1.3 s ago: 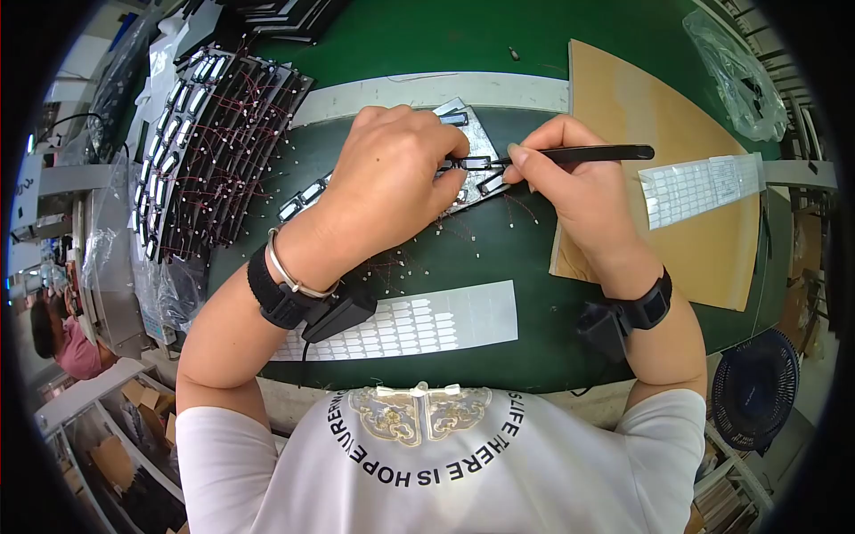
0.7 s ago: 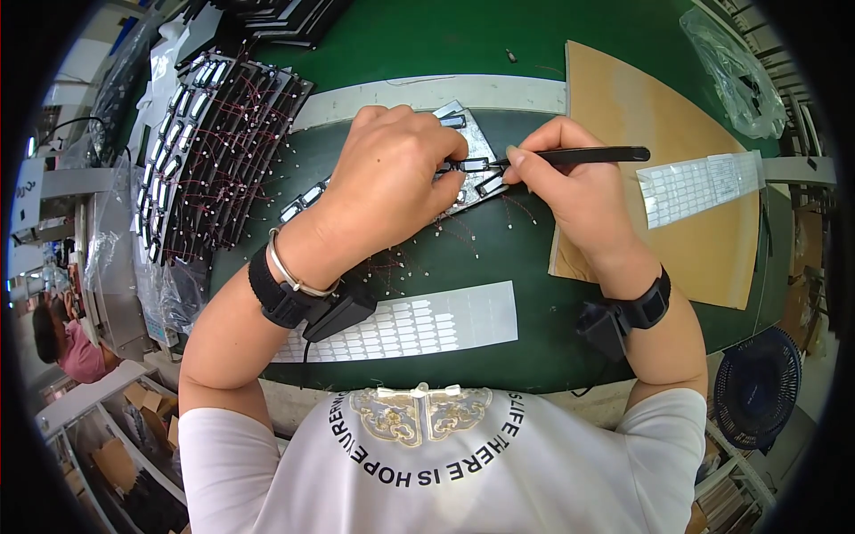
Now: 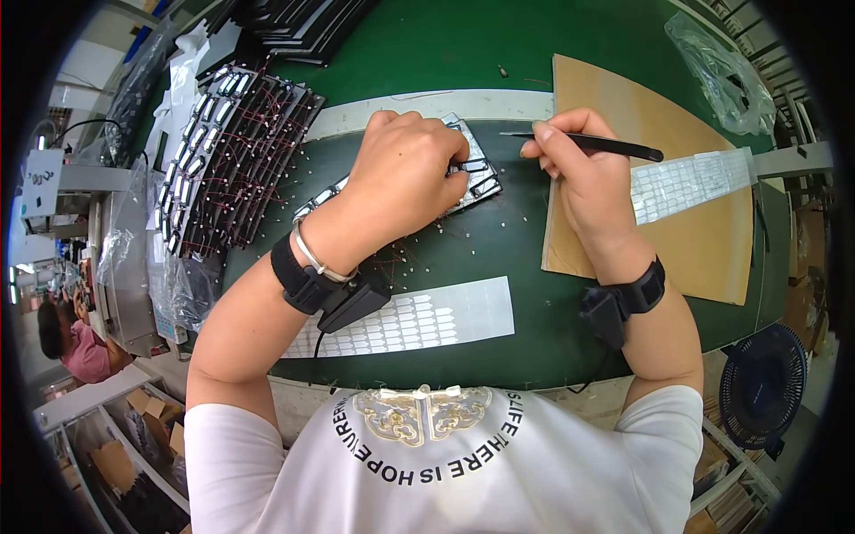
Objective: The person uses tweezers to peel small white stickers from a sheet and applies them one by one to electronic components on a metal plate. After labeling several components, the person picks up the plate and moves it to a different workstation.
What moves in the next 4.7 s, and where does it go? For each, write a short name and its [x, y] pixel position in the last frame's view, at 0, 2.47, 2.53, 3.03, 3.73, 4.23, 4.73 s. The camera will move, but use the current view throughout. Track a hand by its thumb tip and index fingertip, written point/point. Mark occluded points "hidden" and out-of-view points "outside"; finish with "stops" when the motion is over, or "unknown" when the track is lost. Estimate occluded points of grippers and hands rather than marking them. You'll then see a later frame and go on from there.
black tweezers: [585, 142] [590, 138] [591, 138] [590, 137] [588, 138] [602, 128] [565, 312]
left hand: [455, 171]/[453, 164] [368, 176]/[360, 166] [368, 178]/[360, 168] [369, 175]/[359, 164] [359, 174]/[357, 166] [415, 362]/[428, 334] [415, 387]/[425, 341]
right hand: [541, 126]/[544, 131] [550, 121]/[552, 123] [550, 122]/[552, 123] [548, 122]/[550, 124] [545, 123]/[548, 125] [552, 107]/[554, 107] [524, 308]/[529, 293]

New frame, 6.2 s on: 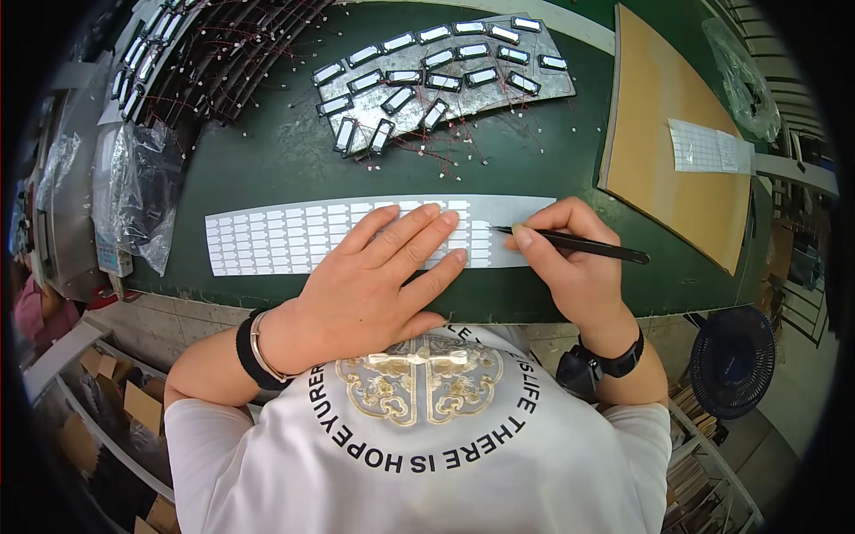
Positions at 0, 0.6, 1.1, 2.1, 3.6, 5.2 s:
black tweezers: [572, 242] [685, 162] [646, 55] [602, 61] [599, 62] [563, 266]
small white sticker: [480, 226] [595, 126] [551, 19] [510, 42] stops
left hand: [435, 324]/[455, 259] [420, 288]/[446, 249] [475, 22]/[479, 12] [481, 48]/[477, 31] [485, 48]/[478, 37] [429, 273]/[463, 251]
right hand: [521, 238]/[529, 233] [653, 143]/[656, 144] [607, 28]/[605, 33] [553, 41]/[556, 47] [545, 44]/[551, 49] [516, 258]/[525, 249]

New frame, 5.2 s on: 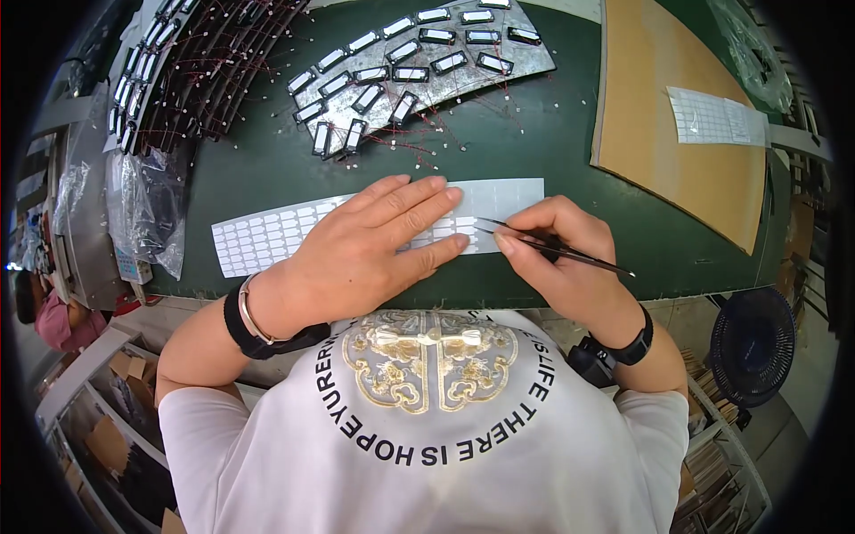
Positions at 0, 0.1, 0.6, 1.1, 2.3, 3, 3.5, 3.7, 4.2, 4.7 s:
black tweezers: [556, 248] [554, 247] [556, 238] [565, 263] [594, 38] [583, 38] [582, 38] [580, 38] [581, 41] [659, 79]
small white sticker: [466, 222] [466, 222] [466, 222] [484, 241] [487, 34] [477, 39] stops
left hand: [420, 261]/[452, 238] [417, 263]/[451, 243] [416, 265]/[450, 252] [418, 261]/[456, 248] [454, 50]/[450, 41] stops
right hand: [506, 242]/[515, 233] [502, 240]/[512, 231] [501, 237]/[515, 229] [521, 251]/[531, 245] [540, 25]/[544, 30] [525, 31]/[529, 33] [523, 30]/[526, 33] [521, 32]/[524, 35] [522, 34]/[529, 36] [599, 65]/[603, 65]

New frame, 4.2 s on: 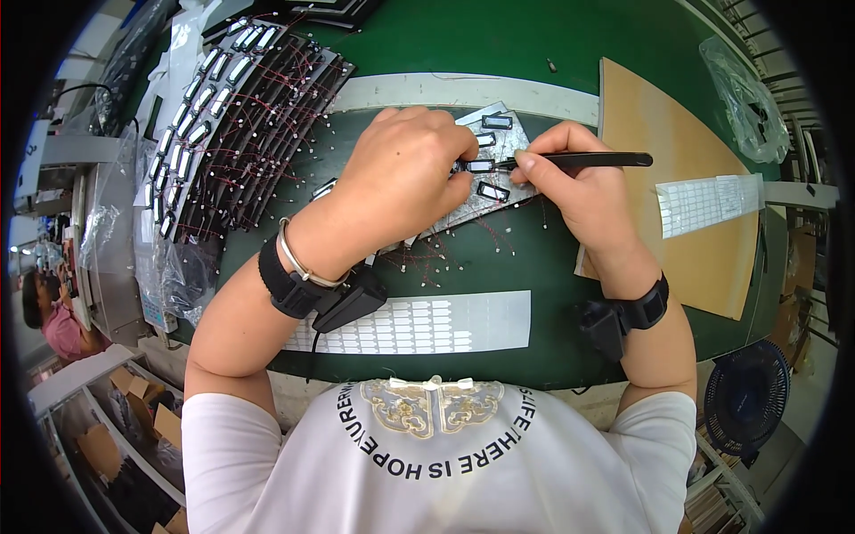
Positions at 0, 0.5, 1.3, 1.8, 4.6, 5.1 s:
black tweezers: [576, 160] [641, 205] [541, 349] [543, 341] [584, 121] [584, 121]
small white sticker: hidden hidden [467, 329] [467, 331] [499, 125] [500, 125]
left hand: [459, 171]/[458, 159] [458, 169]/[461, 150] [411, 368]/[441, 346] [411, 369]/[439, 347] [473, 132]/[477, 119] [474, 130]/[475, 115]
right hand: [522, 156]/[529, 155] [586, 197]/[591, 193] [498, 343]/[506, 335] [499, 339]/[507, 335] [536, 114]/[539, 116] [538, 116]/[541, 117]

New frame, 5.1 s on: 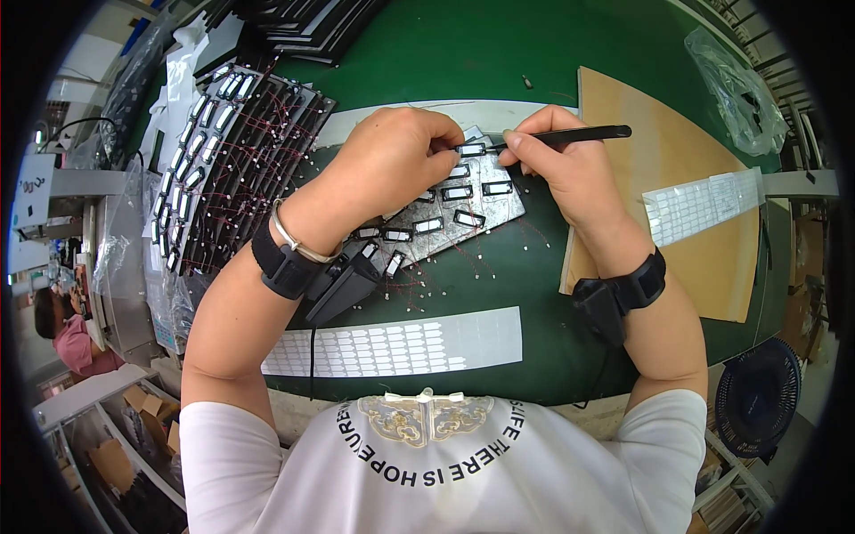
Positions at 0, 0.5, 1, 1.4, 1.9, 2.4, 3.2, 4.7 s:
black tweezers: [558, 136] [584, 128] [580, 123] [573, 118] [566, 109] [552, 93] [529, 145] [545, 112]
metal plate with rows of wired components: [429, 206] [429, 206] [413, 194] [407, 193] [395, 183] [308, 171] [418, 193] [238, 372]
small white sticker: [497, 188] [497, 188] [497, 188] [497, 188] [480, 166] hidden hidden hidden
small white sticker: [458, 171] [458, 171] [458, 171] [458, 171] [437, 156] hidden hidden hidden
small white sticker: [457, 192] [457, 192] [457, 192] [457, 192] [439, 176] hidden hidden hidden
small white sticker: [472, 150] [470, 149] [470, 149] [470, 149] [456, 130] hidden hidden hidden
left hand: [450, 156]/[451, 140] [415, 186]/[418, 131] [418, 250]/[408, 142] [409, 251]/[405, 143] [393, 248]/[383, 127] [326, 233]/[316, 91] [460, 273]/[422, 109] [270, 428]/[188, 306]
right hand: [510, 136]/[515, 136] [535, 113]/[533, 114] [540, 103]/[529, 99] [536, 101]/[525, 98] [533, 92]/[524, 91] [535, 84]/[529, 86] [481, 162]/[470, 129] [500, 119]/[494, 97]

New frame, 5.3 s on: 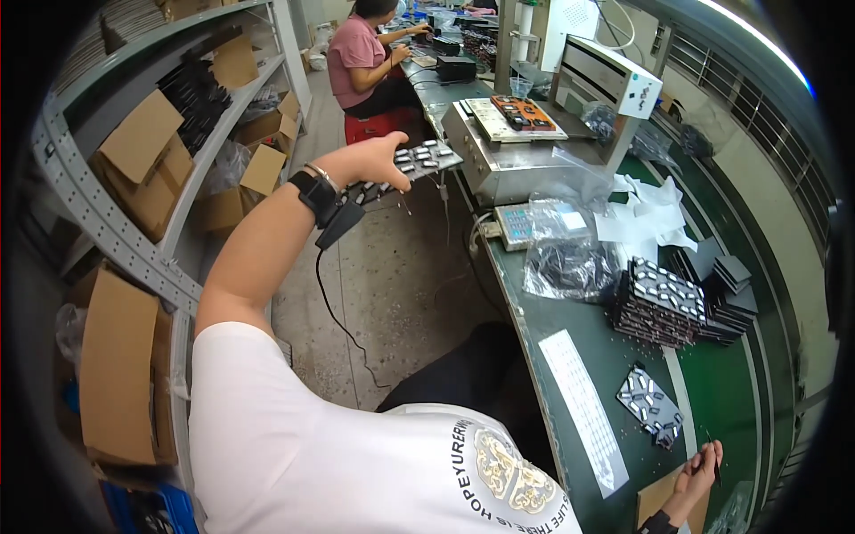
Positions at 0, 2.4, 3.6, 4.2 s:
black tweezers: [716, 463] hidden [663, 434] [645, 445]
metal plate with rows of wired components: [405, 168] [450, 103] hidden hidden
left hand: [404, 187]/[403, 139] [413, 104]/[419, 96] [536, 332]/[545, 337] [633, 427]/[650, 418]
right hand: [712, 447]/[716, 439] [725, 380]/[718, 385] [670, 425]/[671, 406] [651, 437]/[653, 418]

